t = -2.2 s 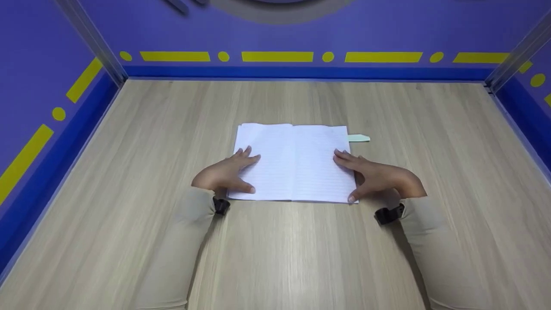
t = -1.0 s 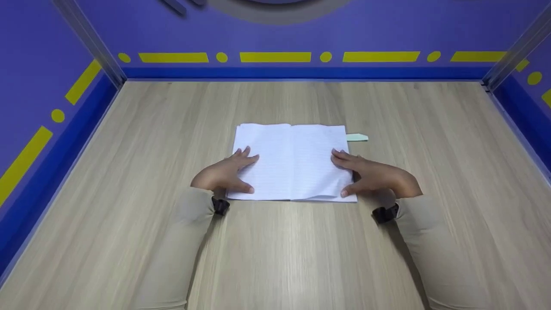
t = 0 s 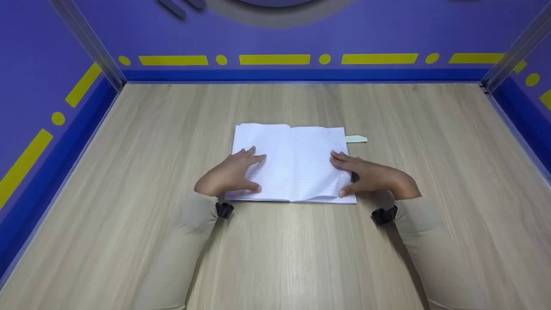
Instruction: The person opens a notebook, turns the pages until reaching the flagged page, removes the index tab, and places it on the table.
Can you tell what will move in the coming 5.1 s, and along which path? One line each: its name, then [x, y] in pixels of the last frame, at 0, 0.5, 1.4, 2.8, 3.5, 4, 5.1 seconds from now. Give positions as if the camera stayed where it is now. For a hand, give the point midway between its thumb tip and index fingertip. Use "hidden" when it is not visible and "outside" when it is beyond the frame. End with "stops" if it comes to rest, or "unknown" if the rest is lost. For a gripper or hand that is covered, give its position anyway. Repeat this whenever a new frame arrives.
white lined notebook page: [319, 164] [319, 163] [319, 161] [320, 152] [298, 146] [285, 150] [275, 151]
left hand: [266, 175] [303, 176] [333, 195] [317, 169] [291, 149] [274, 148] [267, 147]
right hand: [339, 178] [338, 178] [338, 178] [349, 160] [346, 164] [342, 170] [341, 174]

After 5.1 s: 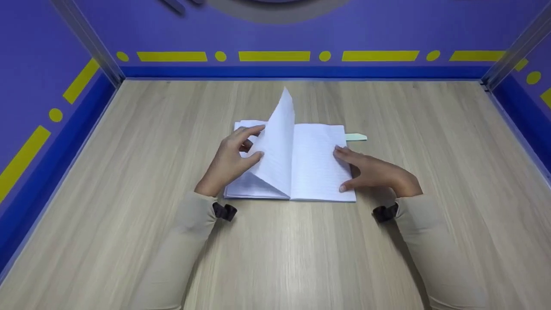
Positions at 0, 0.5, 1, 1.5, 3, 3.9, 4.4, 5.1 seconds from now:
white lined notebook page: [275, 148] [268, 150] [262, 159] stops
left hand: [267, 144] [264, 152] [262, 169] [257, 175] [254, 177] [253, 177] [254, 176] [274, 163]

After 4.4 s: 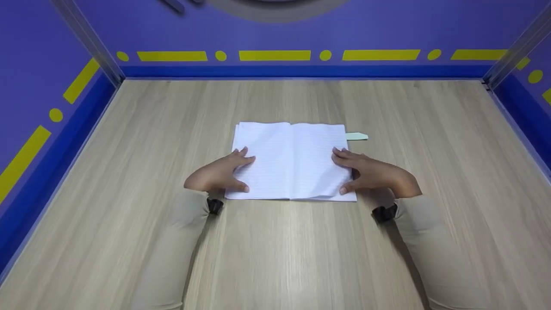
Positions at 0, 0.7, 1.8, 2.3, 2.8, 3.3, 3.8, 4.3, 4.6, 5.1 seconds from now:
white lined notebook page: [320, 160] [320, 160] [319, 158] [319, 158] [319, 158] [320, 157] [319, 145] [299, 142] [287, 149] [281, 148]
left hand: [254, 176] [275, 163] [332, 186] [333, 191] [329, 186] [322, 179] [313, 168] [292, 151] [280, 144] [274, 143]

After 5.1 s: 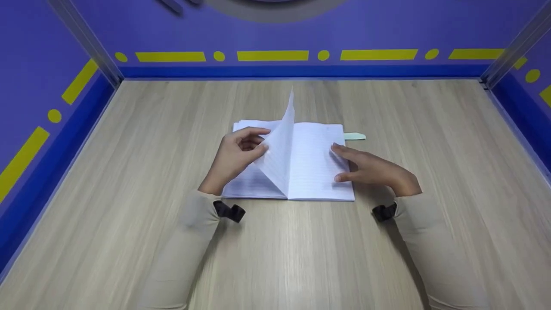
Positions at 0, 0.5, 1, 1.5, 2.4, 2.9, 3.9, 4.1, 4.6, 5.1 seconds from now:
white lined notebook page: [279, 148] [277, 148] [271, 148] [263, 158] stops
left hand: [272, 143] [269, 142] [267, 153] [262, 169] [253, 178] [253, 177] unknown
right hand: [337, 165] [337, 167] [336, 169] [337, 173] [340, 178] [341, 180] [340, 180] [340, 180] [339, 178] [337, 176]

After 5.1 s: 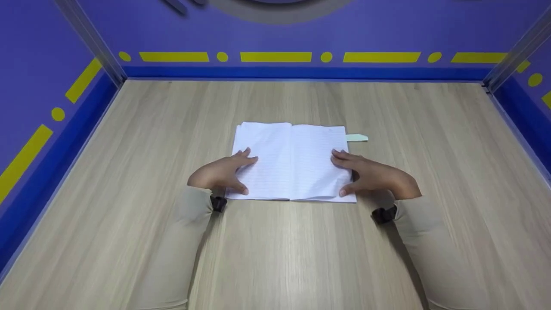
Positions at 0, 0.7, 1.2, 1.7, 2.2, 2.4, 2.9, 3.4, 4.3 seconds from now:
white lined notebook page: [319, 162] [320, 162] [319, 162] [319, 160] [319, 160] [320, 161] [320, 159] [320, 157] [312, 142]
left hand: [255, 178] [270, 164] [308, 177] [330, 192] [331, 195] [330, 193] [325, 186] [322, 179] [307, 156]

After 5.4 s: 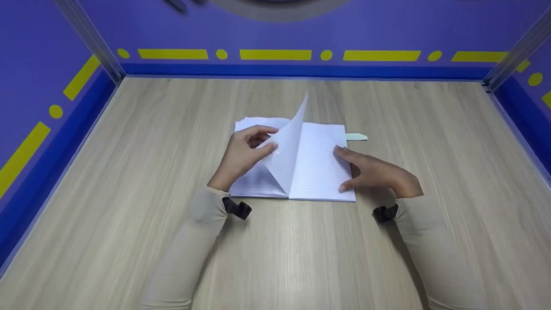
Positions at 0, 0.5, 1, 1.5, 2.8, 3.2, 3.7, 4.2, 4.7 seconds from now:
white lined notebook page: [287, 147] [284, 147] [273, 148] [269, 151] [262, 160] stops
left hand: [280, 142] [275, 142] [268, 139] [268, 152] unknown

